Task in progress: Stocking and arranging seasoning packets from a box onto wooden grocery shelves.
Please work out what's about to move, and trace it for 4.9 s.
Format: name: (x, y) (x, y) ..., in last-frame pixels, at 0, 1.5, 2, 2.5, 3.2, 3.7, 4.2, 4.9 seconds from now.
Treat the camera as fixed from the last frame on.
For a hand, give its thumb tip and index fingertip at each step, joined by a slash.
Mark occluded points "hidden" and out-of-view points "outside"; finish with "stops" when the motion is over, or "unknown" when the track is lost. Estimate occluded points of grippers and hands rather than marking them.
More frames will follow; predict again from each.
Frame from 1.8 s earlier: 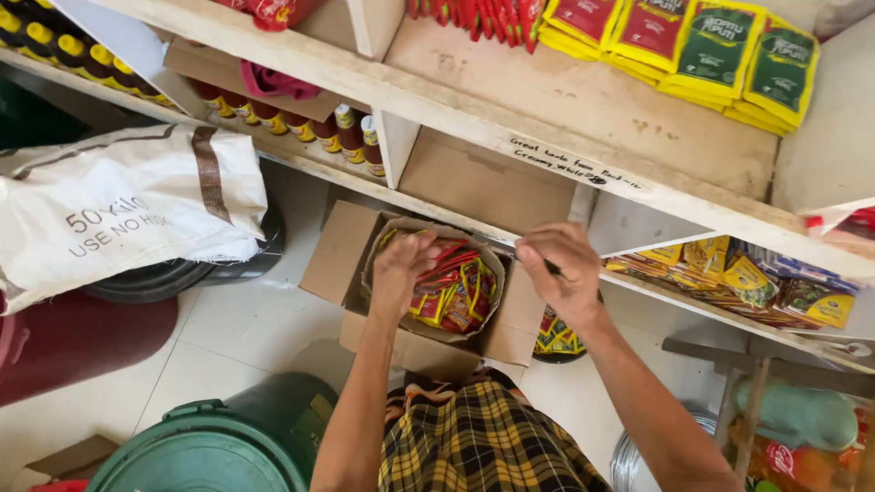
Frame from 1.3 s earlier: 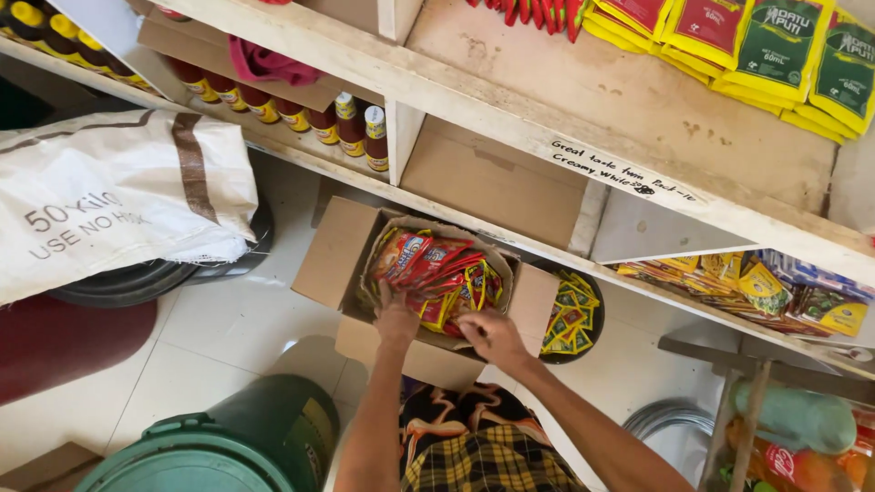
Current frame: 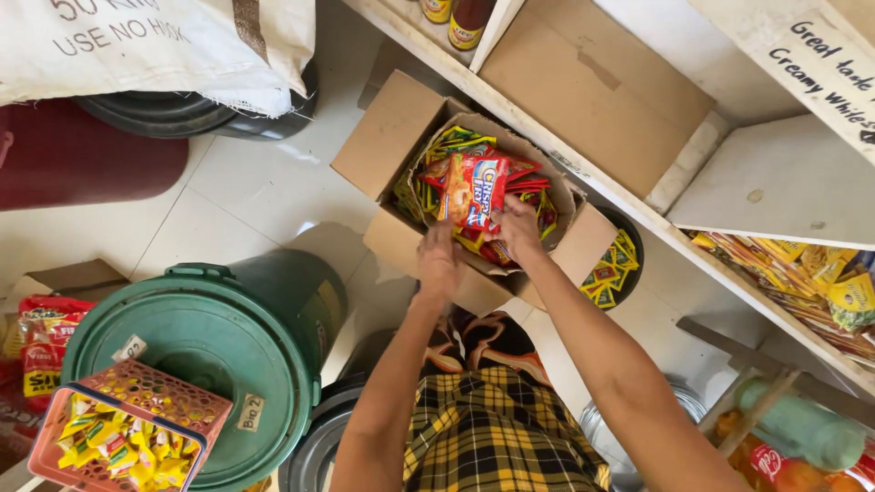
red Crispy Fry packet: (473, 191) (532, 160) outside hidden hidden hidden hidden hidden
left hand: (457, 251)/(457, 221) (533, 231)/(530, 194) outside unknown
right hand: (491, 211)/(488, 201) (605, 203)/(619, 156) outside unknown

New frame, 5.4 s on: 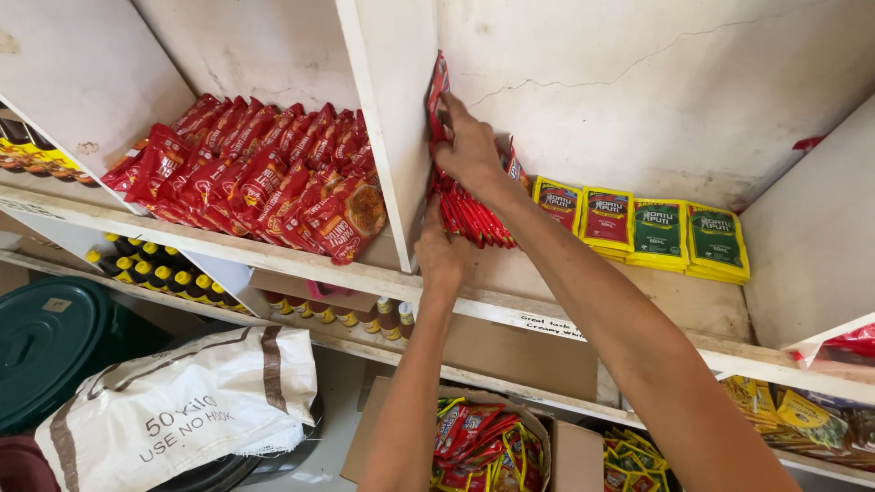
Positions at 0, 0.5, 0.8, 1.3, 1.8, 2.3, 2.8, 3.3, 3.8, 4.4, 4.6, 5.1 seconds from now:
red Crispy Fry packet: (439, 98) (443, 81) (440, 106) (438, 108) (439, 120) stops
red Crispy Fry packet: (455, 430) (455, 430) (455, 430) (455, 430) (455, 430) (455, 430) (455, 430) (441, 429) (453, 448) (446, 439) (451, 440) (474, 428)
left hand: (452, 239)/(433, 194) (447, 232)/(435, 187) (450, 230)/(430, 185) (454, 241)/(429, 200) (442, 292)/(424, 256) (418, 426)/(418, 422) (451, 465)/(440, 445) (466, 480)/(453, 445) (430, 453)/(423, 441) (425, 436)/(418, 424) (423, 451)/(419, 436) (460, 437)/(465, 423)
right hand: (444, 145)/(445, 87) (446, 126)/(442, 93) (435, 156)/(440, 113) (447, 182)/(442, 111) (467, 190)/(471, 132) (463, 389)/(460, 385) (483, 469)/(475, 465) (463, 438)/(461, 438) (463, 437)/(454, 431) (477, 435)/(476, 431) (485, 410)/(484, 418) (486, 380)/(489, 383)

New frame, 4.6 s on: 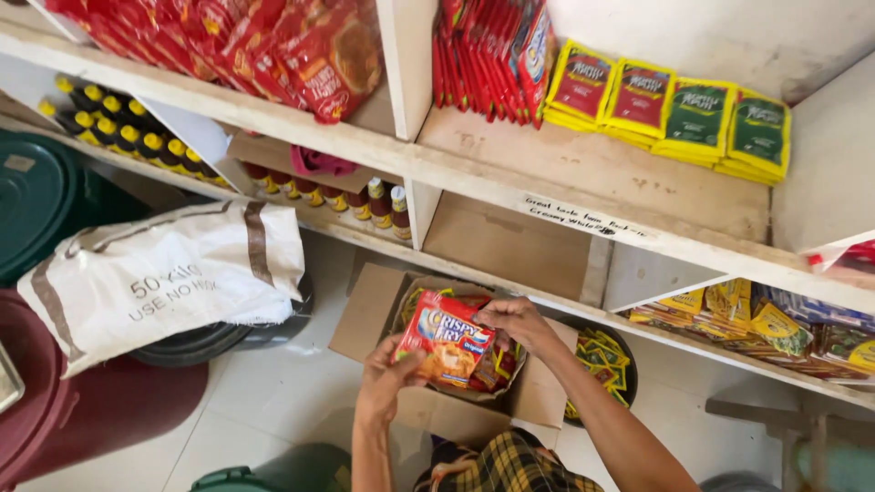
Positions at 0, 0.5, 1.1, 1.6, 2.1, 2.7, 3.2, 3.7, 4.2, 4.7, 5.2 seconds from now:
red Crispy Fry packet: (446, 340) (471, 328) (457, 224) (479, 204) (490, 231) (465, 251) (461, 192) (560, 33) outside outside outside
left hand: (417, 348)/(412, 334) (457, 338)/(463, 324) (449, 251)/(449, 233) (469, 227)/(469, 212) (467, 234)/(467, 212) (412, 213)/(434, 211) (419, 173)/(444, 170) (512, 46)/(530, 41) (468, 93)/(466, 28) (465, 93)/(462, 36) (463, 91)/(452, 18)
right hand: (482, 314)/(480, 322) (491, 282)/(492, 287) (516, 244)/(542, 204) (524, 216)/(562, 170) (526, 171)/(523, 174) (498, 187)/(492, 192) (507, 205)/(540, 170) (506, 120)/(558, 44) outside outside (457, 9)/outside

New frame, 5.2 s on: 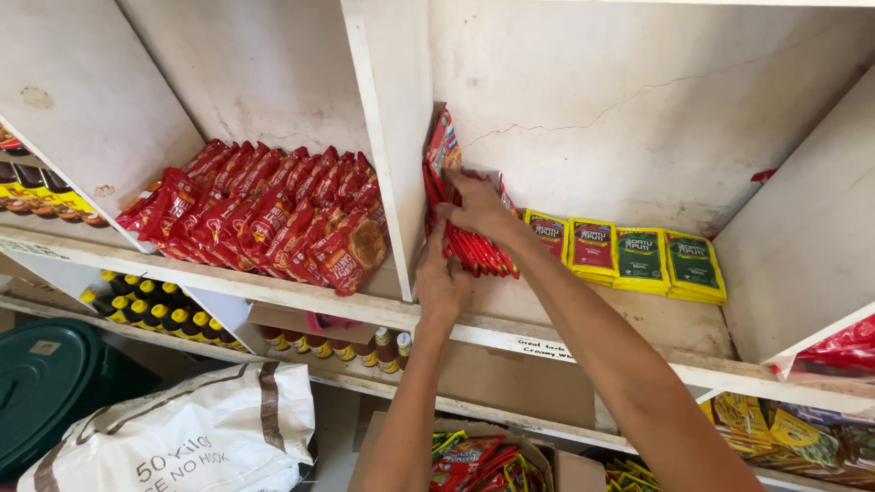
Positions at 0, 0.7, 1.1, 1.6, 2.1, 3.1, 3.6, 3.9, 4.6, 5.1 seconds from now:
red Crispy Fry packet: (461, 462) (461, 462) (461, 462) (461, 462) (449, 465) outside (463, 479) (471, 476) (465, 424) (450, 323)
left hand: (449, 263)/(436, 215) (444, 284)/(437, 242) (432, 376)/(421, 350) outside/(428, 489) outside (405, 490)/(426, 471) (424, 455)/(434, 450) (423, 449)/(439, 438) (445, 445)/(444, 418) (441, 352)/(444, 335)
right hand: (440, 206)/(449, 164) (466, 221)/(457, 201) (479, 354)/(469, 344) (483, 469)/(477, 460) outside/(467, 474) (463, 462)/(458, 454) (477, 437)/(472, 438) (495, 431)/(492, 435) (505, 415)/(504, 397) (465, 411)/(474, 336)

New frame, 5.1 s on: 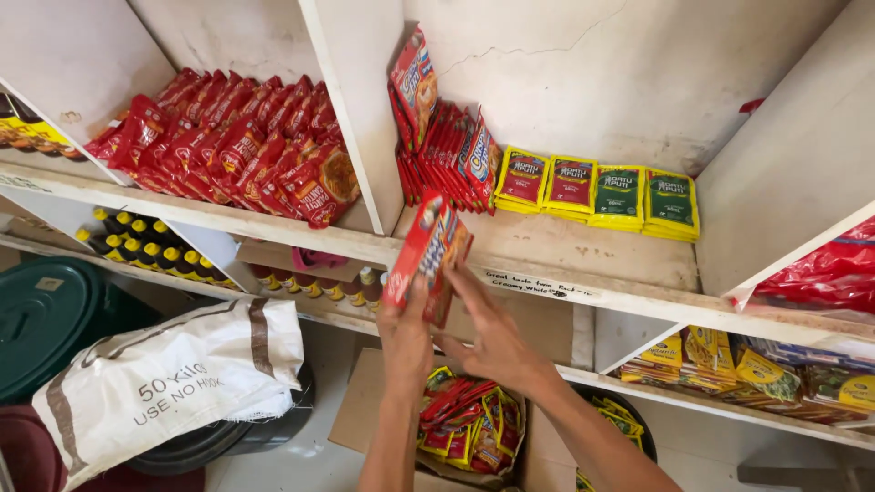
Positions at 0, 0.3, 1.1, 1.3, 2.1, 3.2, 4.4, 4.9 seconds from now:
red Crispy Fry packet: (431, 256) (430, 121) (433, 62) (429, 58) (419, 71) hidden hidden hidden
left hand: (419, 282)/(424, 266) (427, 158)/(438, 149) (431, 111)/(416, 68) (428, 132)/(425, 91) (436, 165)/(426, 127) (411, 393)/(408, 384) (463, 468)/(457, 450) (426, 458)/(421, 444)
right hand: (442, 337)/(450, 263) (432, 221)/(447, 145) (437, 124)/(444, 71) (443, 125)/(443, 74) (450, 128)/(440, 84) (451, 344)/(447, 347) (478, 461)/(466, 431) (471, 426)/(469, 419)

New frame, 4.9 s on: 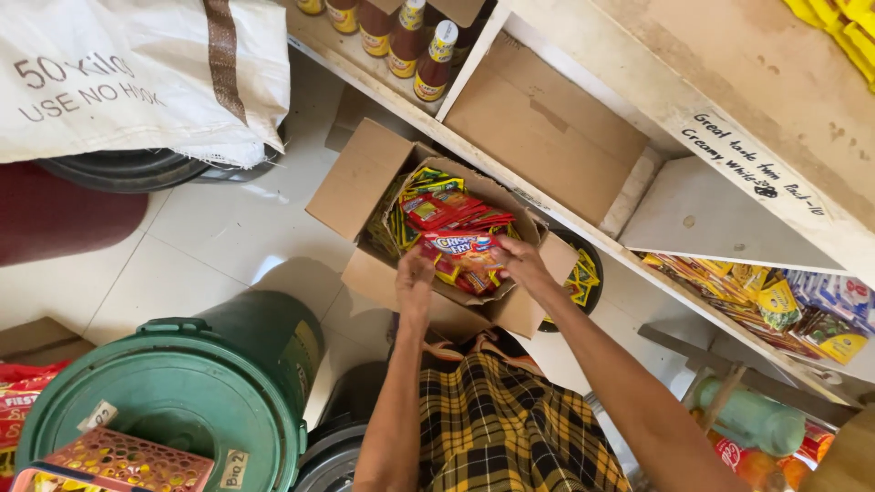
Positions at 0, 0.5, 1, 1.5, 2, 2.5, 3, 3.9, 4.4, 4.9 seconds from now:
red Crispy Fry packet: (463, 253) (481, 253) (487, 258) (511, 258) (551, 216) (749, 20) hidden outside outside outside
left hand: (433, 266)/(428, 248) (473, 275)/(472, 260) (462, 252)/(466, 236) (485, 242)/(493, 229) (503, 222)/(505, 180) (701, 77)/outside unknown
right hand: (493, 250)/(491, 239) (506, 249)/(487, 252) (531, 243)/(507, 227) (561, 228)/(539, 216) (613, 225)/(596, 190) (753, 93)/(802, 30) outside outside outside outside

